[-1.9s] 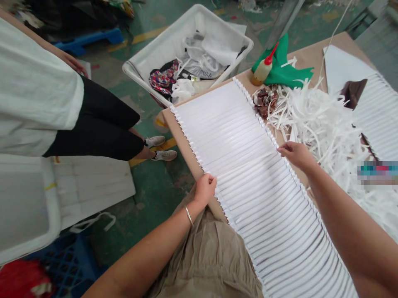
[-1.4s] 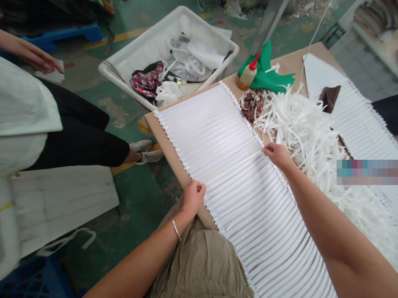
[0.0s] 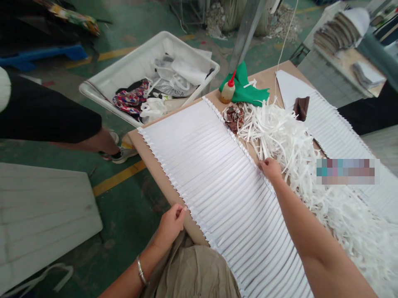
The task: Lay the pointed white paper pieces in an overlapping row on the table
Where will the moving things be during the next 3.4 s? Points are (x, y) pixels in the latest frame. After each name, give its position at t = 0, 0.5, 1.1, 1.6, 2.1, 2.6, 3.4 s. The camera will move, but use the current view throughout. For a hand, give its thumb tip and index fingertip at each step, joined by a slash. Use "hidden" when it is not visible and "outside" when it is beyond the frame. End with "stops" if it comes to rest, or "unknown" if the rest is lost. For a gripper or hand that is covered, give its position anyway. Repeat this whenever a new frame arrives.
white paper strip: (261, 152) (246, 207) (237, 215) (217, 196) (219, 178) (220, 175) (218, 174)
left hand: (187, 208)/(185, 217) (229, 216)/(229, 222) (215, 228)/(212, 231) (189, 211)/(188, 215) (190, 198)/(190, 203) (191, 195)/(190, 201) (192, 194)/(189, 199)
right hand: (261, 163)/(263, 166) (239, 219)/(235, 222) (220, 224)/(218, 227) (243, 183)/(246, 185) (245, 163)/(248, 164) (246, 157)/(247, 158) (243, 155)/(244, 157)

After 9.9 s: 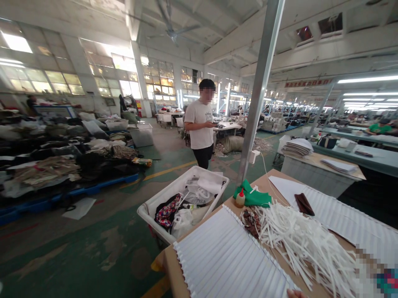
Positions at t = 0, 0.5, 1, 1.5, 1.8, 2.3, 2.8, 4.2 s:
white paper strip: hidden hidden outside outside (260, 295) (259, 291) (257, 293) hidden

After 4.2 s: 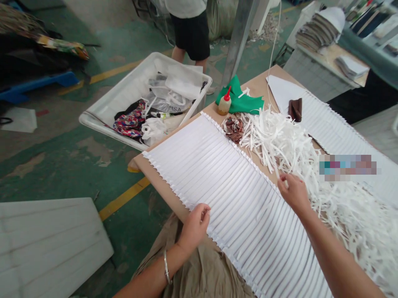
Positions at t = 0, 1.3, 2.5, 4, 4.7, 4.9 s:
white paper strip: (275, 167) (225, 184) (222, 180) hidden hidden hidden
white paper strip: hidden hidden hidden (223, 216) (220, 180) (219, 178)
left hand: (209, 212)/(212, 211) (198, 207)/(199, 210) (200, 204)/(198, 209) (192, 227)/(192, 229) (192, 205)/(192, 209) (193, 203)/(193, 207)
right hand: (277, 180)/(278, 182) (246, 167)/(248, 169) (242, 160)/(243, 160) (258, 209)/(257, 212) (245, 160)/(247, 162) (243, 157)/(245, 159)

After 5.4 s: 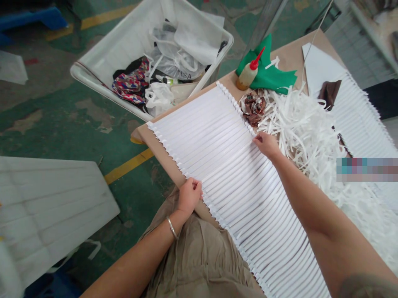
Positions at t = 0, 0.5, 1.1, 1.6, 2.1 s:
white paper strip: hidden hidden hidden (240, 195) (226, 166)
left hand: (201, 183)/(200, 187) (201, 183)/(198, 187) (202, 191)/(204, 190) (213, 202)/(213, 209) (194, 184)/(192, 190)
right hand: (254, 141)/(255, 141) (255, 139)/(256, 139) (276, 153)/(274, 156) (270, 191)/(273, 196) (257, 148)/(260, 151)

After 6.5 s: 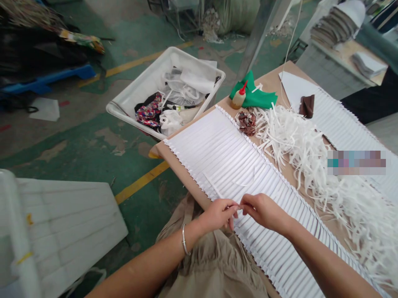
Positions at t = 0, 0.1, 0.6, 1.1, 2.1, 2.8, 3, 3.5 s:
white paper strip: (223, 197) (231, 205) (229, 171) (228, 159) (224, 158) hidden hidden hidden
white paper strip: (252, 181) (248, 183) (248, 183) (248, 183) (248, 183) (246, 186) (234, 186) (224, 183)
left hand: (239, 209)/(239, 217) (230, 210)/(226, 218) (202, 187)/(202, 191) (203, 179)/(203, 182) (203, 178)/(203, 181) (205, 186)/(206, 184) (228, 192)/(233, 185) (212, 185)/(214, 176)
right hand: (243, 207)/(242, 211) (249, 198)/(250, 203) (255, 157)/(259, 161) (252, 144)/(253, 145) (245, 140)/(246, 141) (242, 185)/(244, 184) (234, 188)/(235, 189) (227, 178)/(226, 182)

